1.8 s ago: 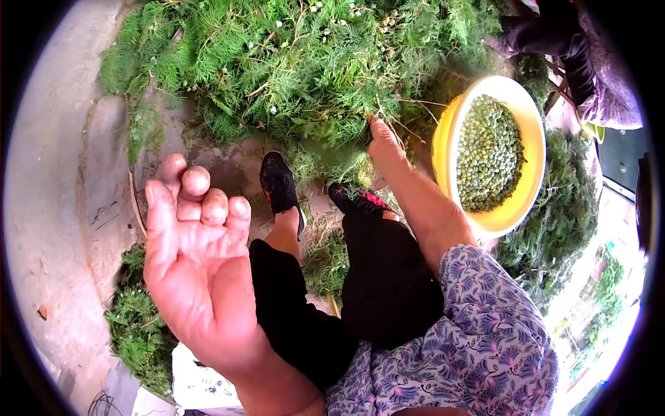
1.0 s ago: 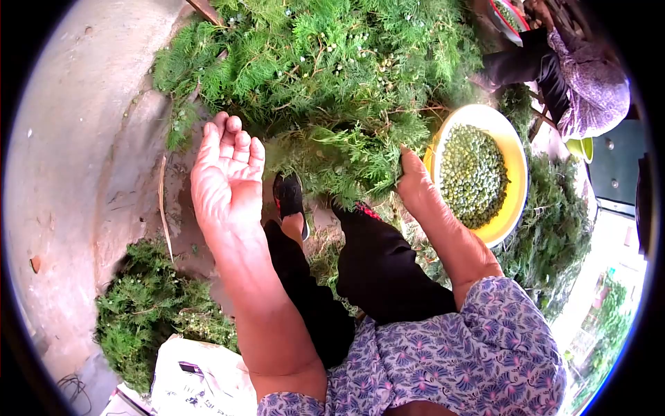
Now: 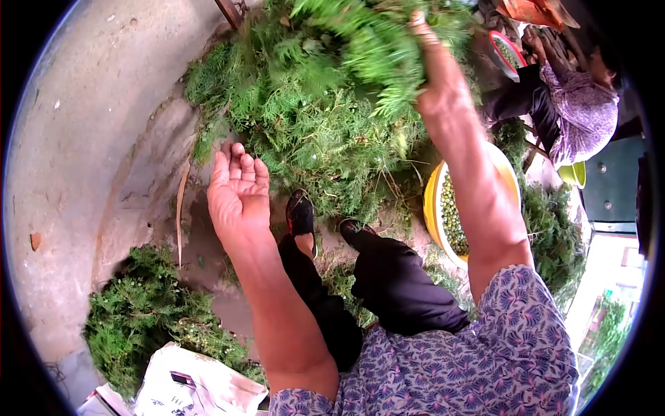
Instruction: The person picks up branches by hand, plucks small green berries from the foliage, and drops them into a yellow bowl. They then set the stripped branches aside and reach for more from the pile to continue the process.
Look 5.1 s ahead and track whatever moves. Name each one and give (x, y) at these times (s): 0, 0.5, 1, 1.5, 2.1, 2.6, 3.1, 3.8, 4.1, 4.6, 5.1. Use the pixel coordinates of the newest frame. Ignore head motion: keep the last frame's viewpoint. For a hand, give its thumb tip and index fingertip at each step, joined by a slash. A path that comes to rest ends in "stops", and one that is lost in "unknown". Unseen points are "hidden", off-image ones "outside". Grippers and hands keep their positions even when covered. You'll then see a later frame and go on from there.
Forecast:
bushy cypress branch: (364, 47) (329, 91) hidden hidden hidden hidden hidden hidden hidden hidden hidden
cypress branch with curved brown stem: hidden hidden hidden (338, 180) (337, 176) (341, 167) (341, 176) stops
small green cypress sprig: hidden hidden hidden hidden hidden hidden (375, 146) (372, 166) (394, 196) hidden hidden
left hand: (215, 152)/(228, 144) (230, 145)/(244, 139) (252, 143)/(262, 140) (275, 134)/(287, 127) (277, 134)/(289, 131) (287, 131)/(297, 125) (274, 127)/(286, 123) (251, 127)/(264, 123) (246, 134)/(258, 128) (260, 131)/(271, 128) (267, 126)/(280, 123)
right hand: (413, 23)/(400, 35) (395, 78)/(396, 85) (397, 234)/(396, 234) (364, 168)/(368, 174) (375, 144)/(373, 147) (384, 147)/(380, 151) (391, 142)/(389, 153) (392, 172)/(398, 179) (412, 211)/(416, 221) (403, 62)/(403, 46) (364, 152)/(373, 153)

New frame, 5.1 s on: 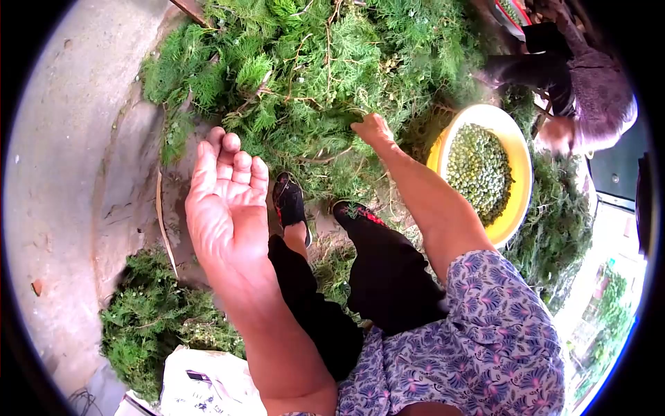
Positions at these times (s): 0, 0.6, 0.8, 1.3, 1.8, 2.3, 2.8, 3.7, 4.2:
thin leafy cypress branch: (343, 116) (352, 92) (357, 100) (346, 72) hidden hidden hidden hidden hidden
forked cypress twig: hidden hidden hidden hidden hidden hidden (345, 95) (377, 98) (367, 88)
left hand: (200, 146)/(218, 134) (192, 148)/(207, 139) (196, 153)/(212, 141) (202, 154)/(219, 144) (220, 145)/(241, 136) (219, 147)/(239, 137) (222, 145)/(241, 139) (226, 145)/(243, 136) (216, 147)/(234, 138)
right hand: (353, 127)/(364, 126) (372, 108)/(375, 111) (370, 107)/(371, 108) (367, 107)/(369, 110) (330, 116)/(322, 114) (336, 120)/(335, 119) (319, 120)/(320, 117) (372, 108)/(371, 113) (361, 108)/(359, 115)

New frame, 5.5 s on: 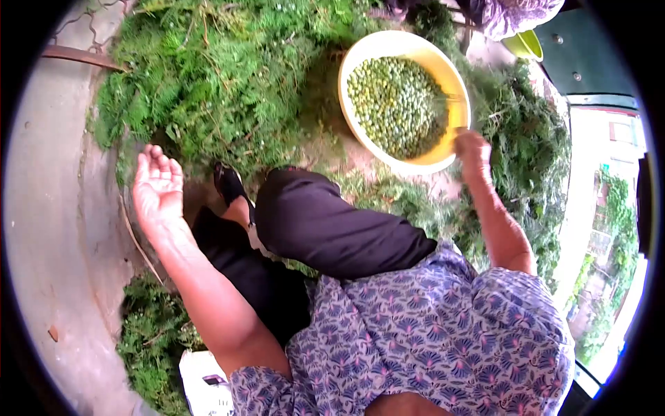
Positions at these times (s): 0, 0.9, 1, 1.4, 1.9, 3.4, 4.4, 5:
left hand: (140, 156)/(148, 148) (118, 198)/(123, 187) (117, 196)/(122, 185) (122, 183)/(129, 172) (121, 176)/(128, 166) (129, 163)/(138, 155) (127, 159)/(139, 150) (131, 153)/(142, 144)
right hand: (464, 132)/(458, 136) (332, 151)/(346, 130) (323, 147)/(341, 131) (253, 163)/(253, 150) (295, 117)/(302, 107) (279, 143)/(277, 137) (323, 57)/(325, 58) (318, 43)/(318, 47)

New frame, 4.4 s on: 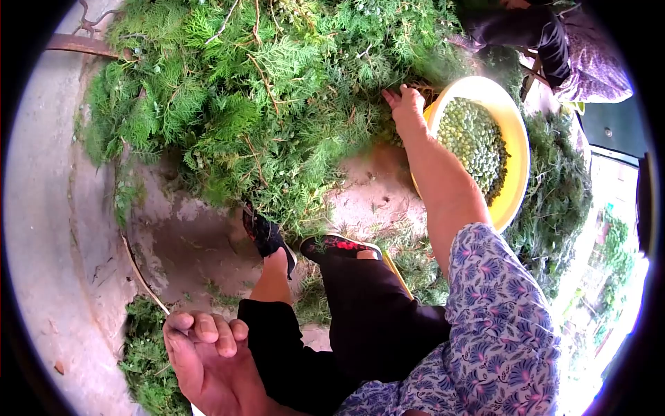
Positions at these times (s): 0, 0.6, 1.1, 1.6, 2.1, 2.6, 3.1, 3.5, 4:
large cypress branch with gray stem: hidden hidden hidden (396, 68) (395, 59) (369, 93) (419, 8) hidden (178, 84)
left hand: (167, 341)/(178, 313) (170, 333)/(185, 311) (173, 334)/(187, 313) (175, 336)/(192, 316) (180, 344)/(192, 313) (169, 316)/(183, 295) (163, 318)/(173, 305) (155, 315)/(164, 297) (134, 315)/(142, 303)
right hand: (399, 86)/(400, 87) (404, 72)/(401, 76) (402, 73)/(399, 74) (404, 65)/(402, 68) (407, 54)/(407, 61) (426, 83)/(429, 95) outside unknown

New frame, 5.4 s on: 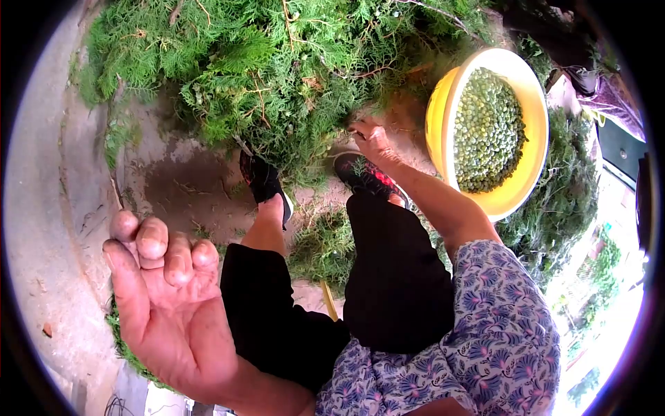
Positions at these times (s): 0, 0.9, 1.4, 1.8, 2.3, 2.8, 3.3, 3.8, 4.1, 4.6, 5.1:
small green berry cluster: hidden (340, 129) (348, 125) (411, 207) (505, 164) hidden hidden hidden hidden hidden hidden
thick crooked cypress branch: (359, 75) (359, 75) (359, 75) (359, 75) (359, 75) (359, 75) (359, 75) (372, 70) (366, 68) (361, 8) hidden
left hand: (106, 251)/(125, 216) (99, 261)/(115, 230) (187, 237)/(187, 196) (400, 233)/(392, 212) (335, 270)/(305, 210) (163, 260)/(147, 195) (130, 244)/(128, 181) (135, 240)/(137, 178) (120, 242)/(117, 186) (86, 248)/(82, 223) (130, 290)/(115, 250)
right hand: (355, 137)/(350, 129) (343, 138)/(341, 129) (360, 128)/(352, 116) (437, 212)/(423, 188) (518, 162)/(514, 148) (416, 163)/(411, 155) (379, 126)/(379, 119) (418, 51)/(403, 55) (403, 35)/(404, 33) unknown

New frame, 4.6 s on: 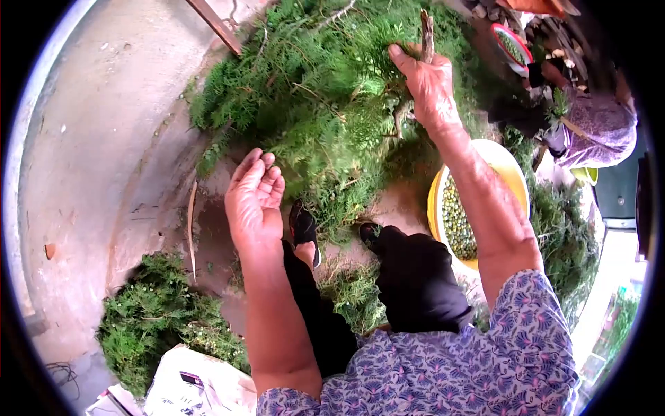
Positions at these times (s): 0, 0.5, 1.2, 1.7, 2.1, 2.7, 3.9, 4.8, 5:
thick crooked cypress branch: (379, 120) (405, 141) (480, 197) (311, 151) (226, 186) (215, 200) (416, 100) (441, 110) (420, 116)
loose green cypress frond: hidden hidden hidden hidden hidden hidden (291, 87) outside outside
left hand: (257, 160)/(257, 153) (296, 168)/(295, 156) (290, 205)/(290, 197) (362, 192)/(339, 158) (236, 150)/(259, 152) (218, 161)/(242, 164) (282, 115)/(279, 119) (285, 124)/(295, 125) (309, 121)/(308, 114)
right hand: (393, 51)/(392, 54) outside/(427, 20) unknown

